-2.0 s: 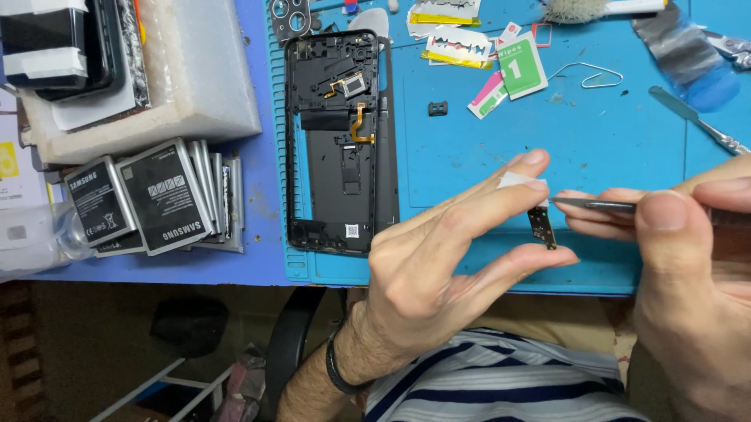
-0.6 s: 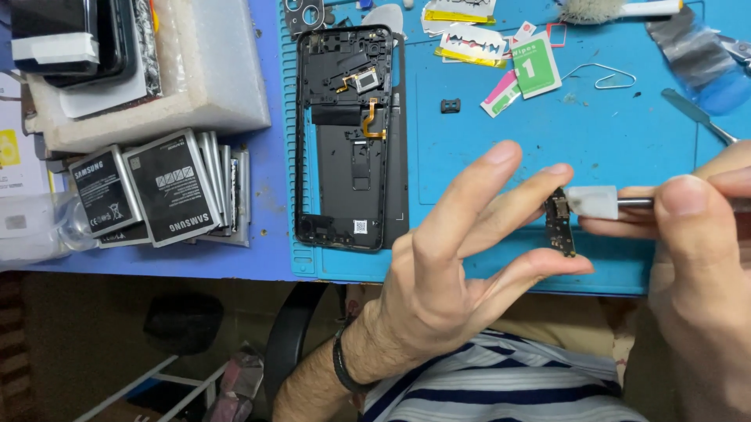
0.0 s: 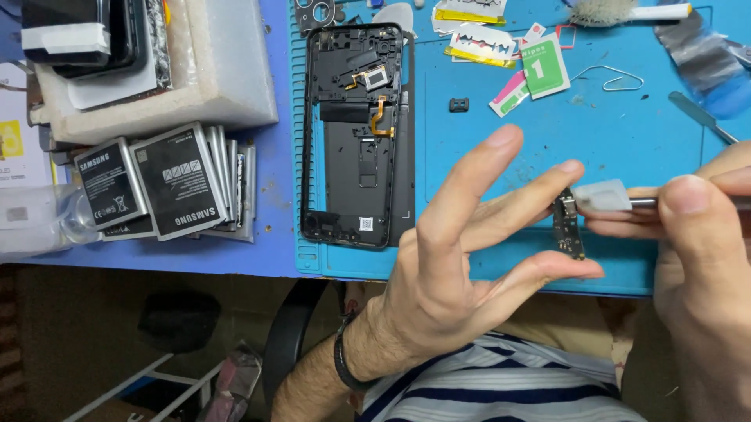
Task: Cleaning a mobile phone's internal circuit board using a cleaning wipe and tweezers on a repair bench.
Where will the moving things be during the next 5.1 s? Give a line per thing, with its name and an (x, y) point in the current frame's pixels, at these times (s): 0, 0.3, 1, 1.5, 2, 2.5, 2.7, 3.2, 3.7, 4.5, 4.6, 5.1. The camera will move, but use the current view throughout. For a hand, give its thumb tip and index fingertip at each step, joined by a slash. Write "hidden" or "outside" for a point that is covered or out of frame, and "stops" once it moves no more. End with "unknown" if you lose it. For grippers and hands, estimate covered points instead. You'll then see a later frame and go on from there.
small black circuit board: (568, 224) (569, 222) (568, 228) (565, 224) (566, 225) (571, 225) (569, 213) (556, 206) (563, 217) (549, 207) (548, 208) (551, 215)
white cleaning wipe: (602, 196) (610, 193) (613, 195) (604, 184) (610, 190) (615, 192) (612, 183) (574, 195) (555, 195) (573, 177) (573, 178) (580, 184)
metal tweezers: (655, 203) (659, 201) (658, 205) (657, 206) (659, 206) (664, 200) (662, 199) (643, 211) (639, 223) (641, 219) (641, 216) (636, 212)
left hand: (591, 260)/(495, 176) (592, 262)/(499, 166) (591, 269)/(512, 174) (587, 266)/(505, 183) (589, 271)/(514, 197) (591, 276)/(525, 195) (588, 258)/(562, 169) (579, 234)/(567, 169) (582, 248)/(559, 164) (571, 236)/(547, 167) (572, 239)/(549, 170) (570, 239)/(555, 176)
right hand: (692, 177)/(683, 192) (698, 178)/(683, 190) (694, 180)/(678, 204) (690, 169)/(682, 190) (696, 172)/(675, 200) (699, 171)/(690, 189) (696, 171)/(701, 188) (665, 199)/(699, 212) (665, 219)/(723, 223) (626, 201)/(669, 208) (632, 196)/(675, 204) (648, 188)/(684, 201)

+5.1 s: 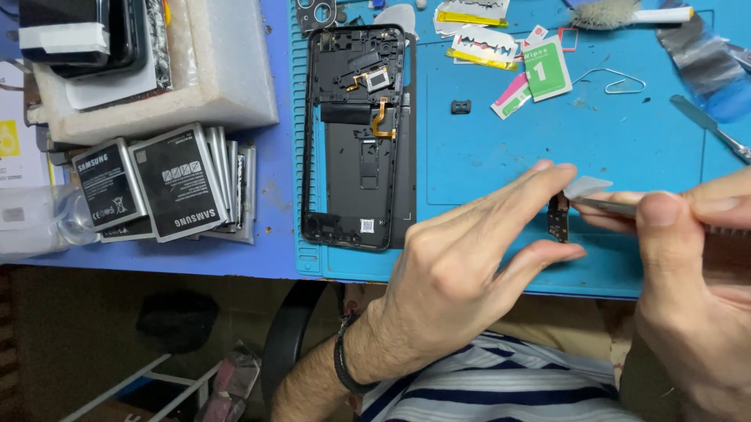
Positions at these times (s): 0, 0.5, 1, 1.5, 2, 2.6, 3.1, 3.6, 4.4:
white cleaning wipe: (586, 185) (590, 175) (587, 173) (596, 174) (595, 176) (593, 179) (603, 179) stops
metal tweezers: (643, 213) (647, 211) (645, 211) (650, 211) (653, 209) (652, 210) (658, 208) stops
left hand: (577, 241)/(564, 178) (580, 242)/(562, 176) (584, 245)/(562, 173) (585, 247)/(563, 173) (584, 247)/(566, 177) (586, 250)/(567, 175) stops
right hand: (655, 189)/(691, 203) (655, 186)/(693, 198) (658, 190)/(702, 199) (667, 187)/(705, 195) (666, 183)/(702, 193) (663, 178)/(703, 192) (679, 177)/(710, 192) stops

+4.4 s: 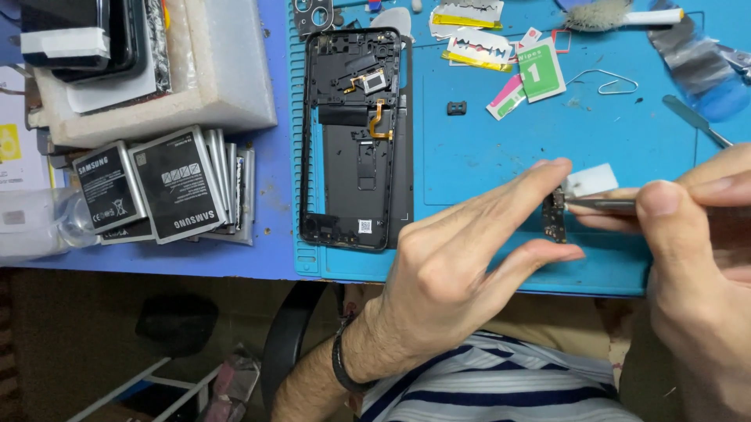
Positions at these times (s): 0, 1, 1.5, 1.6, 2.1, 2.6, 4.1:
small black circuit board: (554, 215) (537, 203) (551, 215) (549, 208) (554, 221) (539, 215) (542, 231)
white cleaning wipe: (590, 181) (573, 165) (593, 165) (640, 149) (666, 171) (608, 168) (554, 209)
metal tweezers: (645, 207) (624, 208) (627, 206) (627, 206) (627, 206) (627, 206) (623, 197)
left hand: (576, 250)/(560, 176) (567, 248)/(520, 144) (568, 233)/(556, 167) (569, 231)/(554, 168) (585, 266)/(545, 174) (563, 274)/(531, 159) (579, 251)/(544, 187)
right hand: (664, 175)/(698, 186) (619, 212)/(640, 183) (614, 157)/(626, 167) (664, 144)/(660, 150) (695, 150)/(650, 176) (623, 162)/(613, 175) (618, 212)/(653, 190)

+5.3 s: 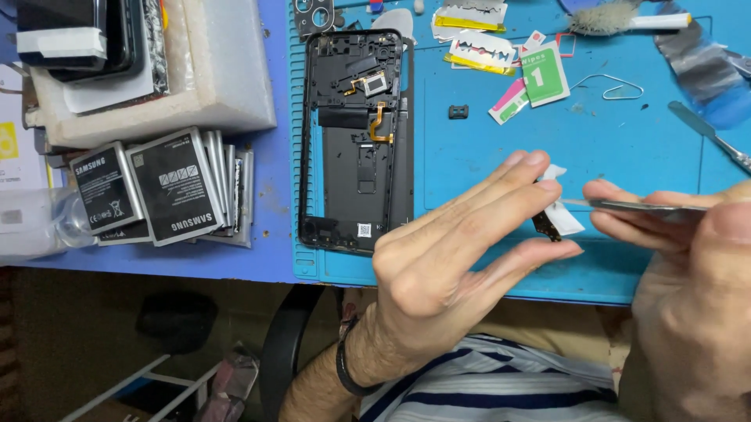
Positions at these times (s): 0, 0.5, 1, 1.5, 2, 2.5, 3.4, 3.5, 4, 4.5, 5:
white cleaning wipe: (559, 205) (555, 206) (579, 212) (587, 212) (589, 207) (598, 216) (581, 203) (589, 206) (585, 202) (581, 201) (579, 199)
metal tweezers: (657, 211) (652, 215) (664, 202) (661, 202) (661, 202) (673, 202) (664, 204) (669, 203) (666, 200) (664, 199) (663, 195)
left hand: (575, 242)/(550, 187) (572, 242)/(544, 186) (580, 260)/(530, 182) (579, 265)/(480, 195) (573, 269)/(458, 185) (575, 267)/(472, 192) (572, 265)/(455, 187) (573, 264)/(469, 194) (580, 261)/(490, 194) (582, 262)/(482, 181) (579, 259)/(484, 179)
right hand: (731, 202)/(653, 203) (714, 201)/(658, 216) (724, 185)/(649, 192) (718, 180)/(666, 192) (716, 177)/(659, 188) (729, 191)/(647, 191) (717, 188)/(645, 193) (720, 190)/(653, 193) (723, 180)/(660, 185) (723, 175)/(667, 182) (726, 171)/(676, 182)

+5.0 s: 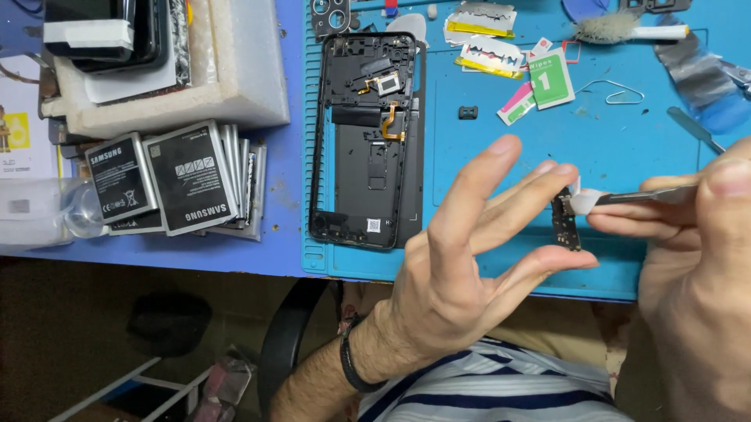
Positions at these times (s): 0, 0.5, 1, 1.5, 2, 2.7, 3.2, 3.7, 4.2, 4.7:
small black circuit board: (564, 219) (563, 220) (571, 222) (569, 221) (563, 221) (575, 226) (569, 222) (579, 223) (556, 204) (558, 198)
white cleaning wipe: (584, 199) (579, 203) (585, 200) (583, 202) (577, 202) (586, 201) (582, 201) (596, 202) (563, 176) (573, 183)
metal tweezers: (667, 195) (662, 202) (670, 194) (667, 196) (661, 204) (672, 196) (668, 200) (681, 198) hidden hidden
left hand: (587, 253)/(504, 171) (589, 253)/(508, 171) (595, 252)/(530, 176) (594, 250)/(523, 189) (595, 253)/(514, 188) (602, 254)/(535, 196) (602, 253)/(522, 188) (602, 251)/(539, 197) (585, 239)/(495, 160) (574, 226)/(518, 187)
right hand: (726, 172)/(678, 184) (720, 171)/(683, 183) (728, 166)/(668, 188) (729, 168)/(684, 181) (723, 172)/(675, 191) (733, 173)/(679, 188) (732, 174)/(695, 186) (742, 172)/(688, 183) unknown

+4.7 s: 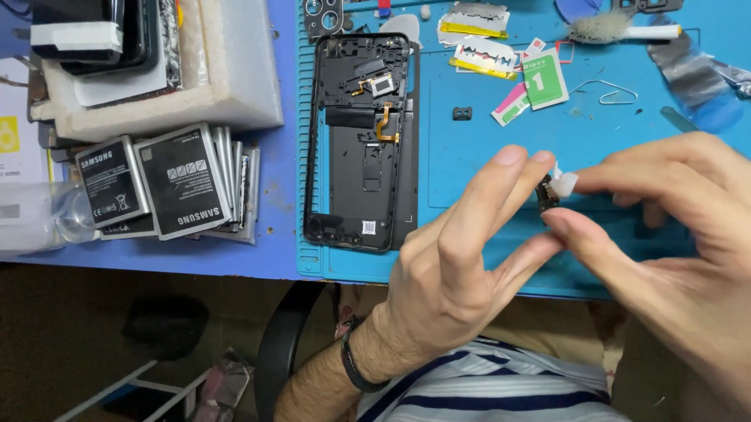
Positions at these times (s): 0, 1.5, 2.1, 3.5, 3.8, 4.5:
small black circuit board: (548, 197) (552, 240) (564, 237) (552, 246) (556, 240) (562, 236)
white cleaning wipe: (563, 182) (622, 193) (583, 211) (545, 215) (549, 211) (554, 213)
metal tweezers: hidden (593, 184) (593, 184) (652, 180) (649, 189) (640, 222)
left hand: (566, 225)/(507, 186) (578, 297)/(547, 195) (587, 258)/(564, 197) (588, 274)/(538, 207) (589, 262)/(543, 200) (591, 253)/(557, 197)
right hand: (555, 205)/(575, 177) (643, 196)/(630, 204) (587, 218)/(597, 212) (684, 195)/(683, 183) unknown

